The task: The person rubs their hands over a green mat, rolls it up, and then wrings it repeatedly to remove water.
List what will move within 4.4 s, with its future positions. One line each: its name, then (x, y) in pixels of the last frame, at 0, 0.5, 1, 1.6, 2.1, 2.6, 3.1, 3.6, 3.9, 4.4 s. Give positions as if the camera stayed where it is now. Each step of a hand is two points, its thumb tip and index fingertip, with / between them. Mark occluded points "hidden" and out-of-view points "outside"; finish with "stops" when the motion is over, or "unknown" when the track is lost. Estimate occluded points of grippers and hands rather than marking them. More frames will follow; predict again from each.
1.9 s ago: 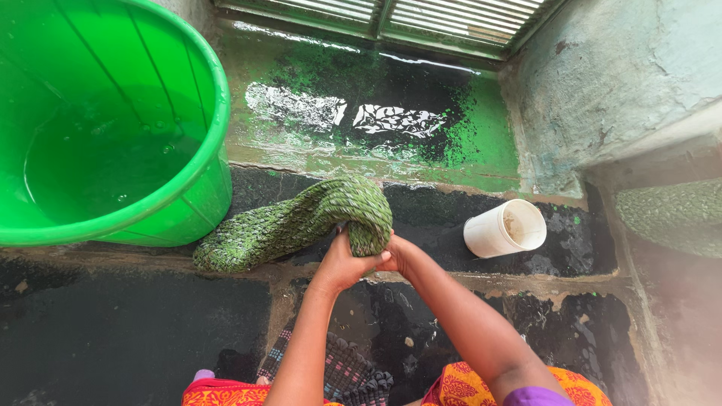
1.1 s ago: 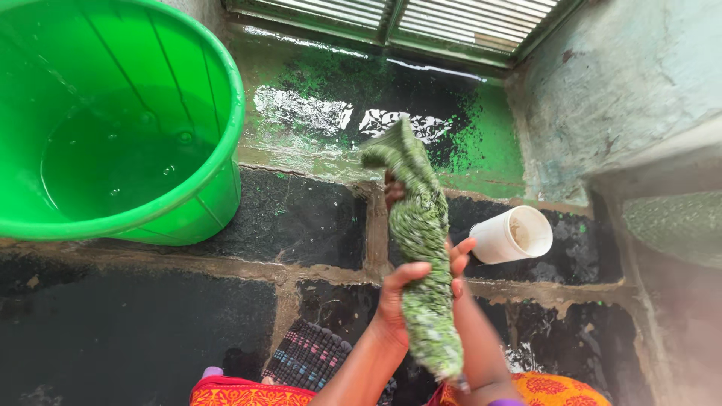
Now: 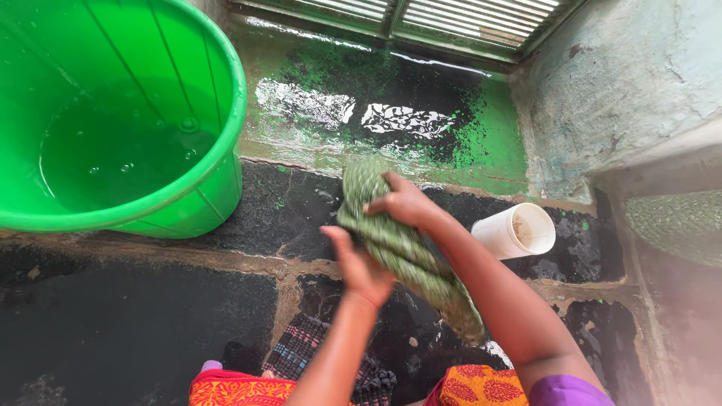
green woven mat: (400, 248) (379, 268) (400, 269) (401, 270) (398, 257) (396, 237) (393, 250) (418, 248) (425, 278) (419, 277)
left hand: (349, 231)/(390, 216) (348, 240)/(384, 212) (394, 238)/(426, 241) (399, 242)/(421, 243) (387, 242)/(419, 238) (428, 263)/(423, 258) (419, 261)/(407, 244) (415, 246)/(395, 208) (405, 230)/(430, 247) (391, 242)/(442, 249)
right hand: (366, 208)/(376, 178) (447, 179)/(412, 179) (446, 176)/(432, 169) (450, 169)/(434, 158) (457, 169)/(410, 156) (370, 193)/(382, 120) (366, 199)/(354, 141) (377, 199)/(384, 155) (392, 169)/(374, 177) (432, 176)/(434, 156)

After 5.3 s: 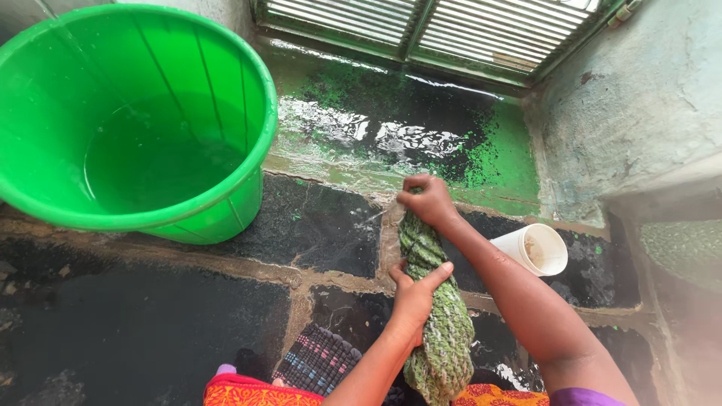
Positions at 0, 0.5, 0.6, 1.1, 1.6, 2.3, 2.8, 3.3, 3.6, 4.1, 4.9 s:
green woven mat: (434, 288) (352, 255) (326, 256) (340, 257) (342, 256) (360, 251) (371, 246) (382, 252) (402, 252) (484, 223) (463, 253)
left hand: (448, 266)/(410, 256) (328, 241)/(320, 210) (293, 249)/(290, 208) (304, 237)/(310, 208) (310, 228)/(310, 200) (331, 216)/(329, 197) (347, 216)/(341, 199) (360, 219)/(352, 198) (396, 225)/(372, 197) (534, 184)/(432, 132) (544, 334)/(450, 237)
right hand: (399, 195)/(406, 193) (387, 229)/(373, 226) (363, 246)/(351, 241) (343, 248)/(341, 222) (375, 339)/(359, 303) (430, 276)/(468, 242) (393, 219)/(428, 200) (398, 301)/(393, 258) (391, 319)/(386, 283) (448, 233)/(419, 200) (509, 295)/(439, 256)

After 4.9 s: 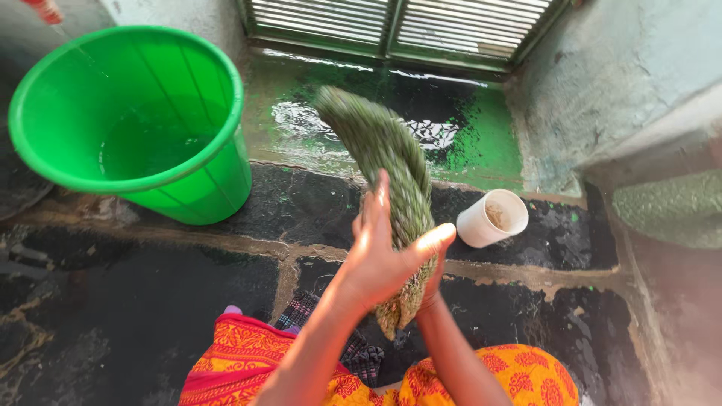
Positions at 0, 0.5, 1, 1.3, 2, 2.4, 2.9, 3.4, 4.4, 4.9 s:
green woven mat: (397, 197) (389, 241) (423, 264) (511, 204) (483, 201) (416, 245) (399, 242) (458, 195) (420, 241) (397, 239)
left hand: (446, 243)/(378, 179) (408, 299)/(374, 246) (403, 320)/(411, 261) (434, 313)/(434, 266) (420, 286)/(413, 251) (410, 283)/(399, 261) (410, 267)/(389, 262) (416, 265)/(398, 233) (420, 280)/(407, 246) (408, 264)/(385, 245)
right hand: (446, 236)/(389, 210) (422, 240)/(392, 234) (451, 239)/(430, 225) (484, 237)/(533, 207) (463, 221)/(514, 197) (443, 229)/(450, 217) (414, 232)/(420, 220) (447, 217)/(472, 194) (441, 232)/(438, 222) (416, 226)/(414, 215)

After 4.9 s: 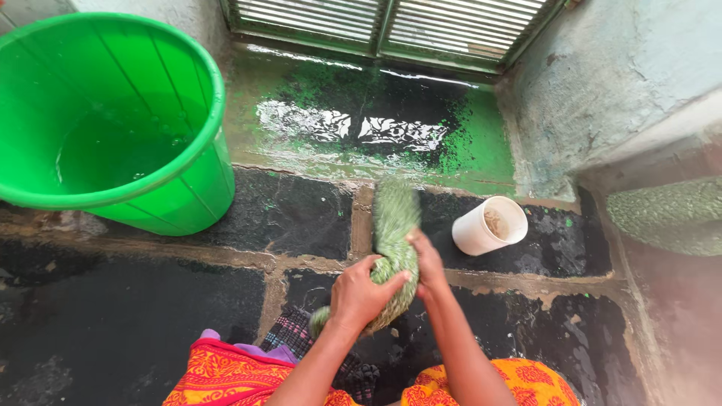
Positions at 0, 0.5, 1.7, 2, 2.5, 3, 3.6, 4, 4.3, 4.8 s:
green woven mat: (395, 248) (459, 211) (465, 240) (410, 236) (470, 224) (440, 262) (415, 253) (431, 209) (401, 249) (403, 232)
left hand: (409, 278)/(383, 255) (419, 281)/(400, 262) (420, 294)/(403, 273) (407, 276)/(386, 269) (420, 285)/(400, 268) (428, 304)/(407, 275) (419, 291)/(395, 272) (423, 282)/(382, 255) (418, 284)/(391, 271) (413, 274)/(381, 264)
right hand: (414, 233)/(411, 221) (455, 229)/(476, 205) (483, 248)/(512, 224) (425, 235)/(426, 218) (469, 242)/(495, 216) (475, 241)/(479, 225) (442, 239)/(441, 229) (431, 234)/(439, 215) (423, 237)/(411, 238) (412, 240)/(421, 220)

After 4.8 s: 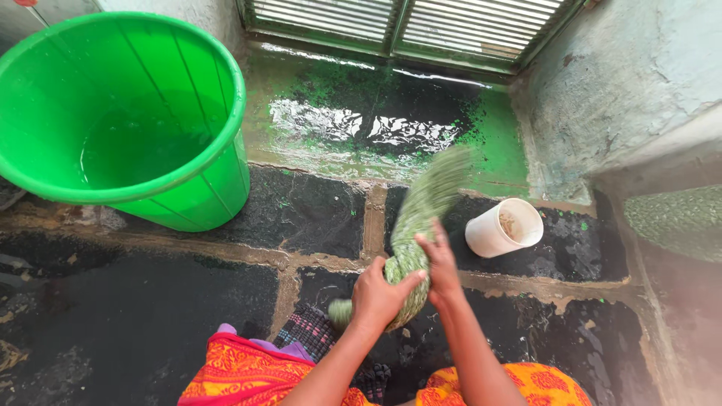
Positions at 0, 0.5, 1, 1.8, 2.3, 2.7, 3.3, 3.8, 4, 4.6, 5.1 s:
green woven mat: (414, 231) (481, 220) (434, 249) (467, 246) (410, 248) (473, 200) (494, 214) (466, 252) (485, 200) (488, 236) (447, 255)
left hand: (424, 273)/(392, 263) (443, 289)/(424, 262) (434, 282)/(416, 268) (447, 290)/(424, 267) (427, 275)/(399, 270) (427, 272)/(404, 263) (447, 297)/(421, 255) (448, 299)/(425, 265) (440, 287)/(406, 254) (448, 306)/(423, 268) (446, 292)/(419, 271)
right hand: (423, 239)/(432, 219) (476, 251)/(514, 219) (456, 241)/(468, 219) (484, 249)/(512, 223) (432, 246)/(435, 231) (453, 244)/(478, 214) (459, 252)/(512, 222) (464, 253)/(500, 223) (434, 250)/(478, 211) (464, 265)/(516, 231) (454, 251)/(470, 230)

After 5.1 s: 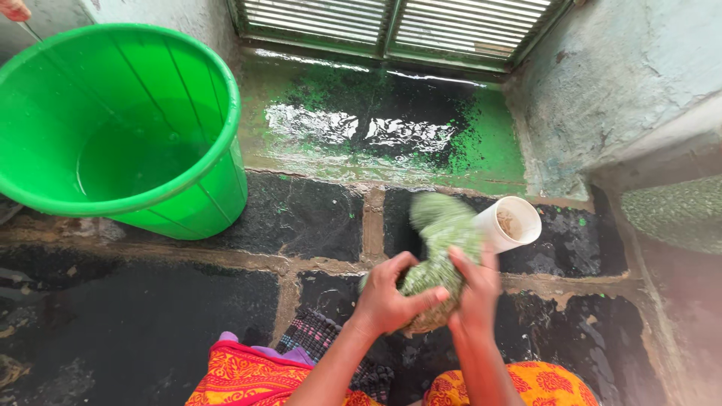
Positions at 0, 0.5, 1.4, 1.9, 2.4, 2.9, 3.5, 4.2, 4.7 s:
green woven mat: (442, 257) (398, 252) (400, 253) (397, 248) (413, 280) (448, 251) (467, 254) (460, 251) (427, 276)
left hand: (441, 294)/(415, 274) (418, 281)/(387, 277) (371, 246)/(386, 258) (381, 248)/(409, 266) (397, 265)/(435, 284) (429, 288)/(453, 304) (420, 306)/(450, 286) (411, 302)/(448, 296) (414, 294)/(445, 293)
right hand: (449, 253)/(464, 233) (408, 253)/(407, 244) (429, 240)/(415, 239) (393, 300)/(400, 266) (439, 240)/(413, 244) (455, 243)/(470, 222) (481, 247)/(513, 215) (478, 244)/(508, 218) (454, 244)/(456, 231)

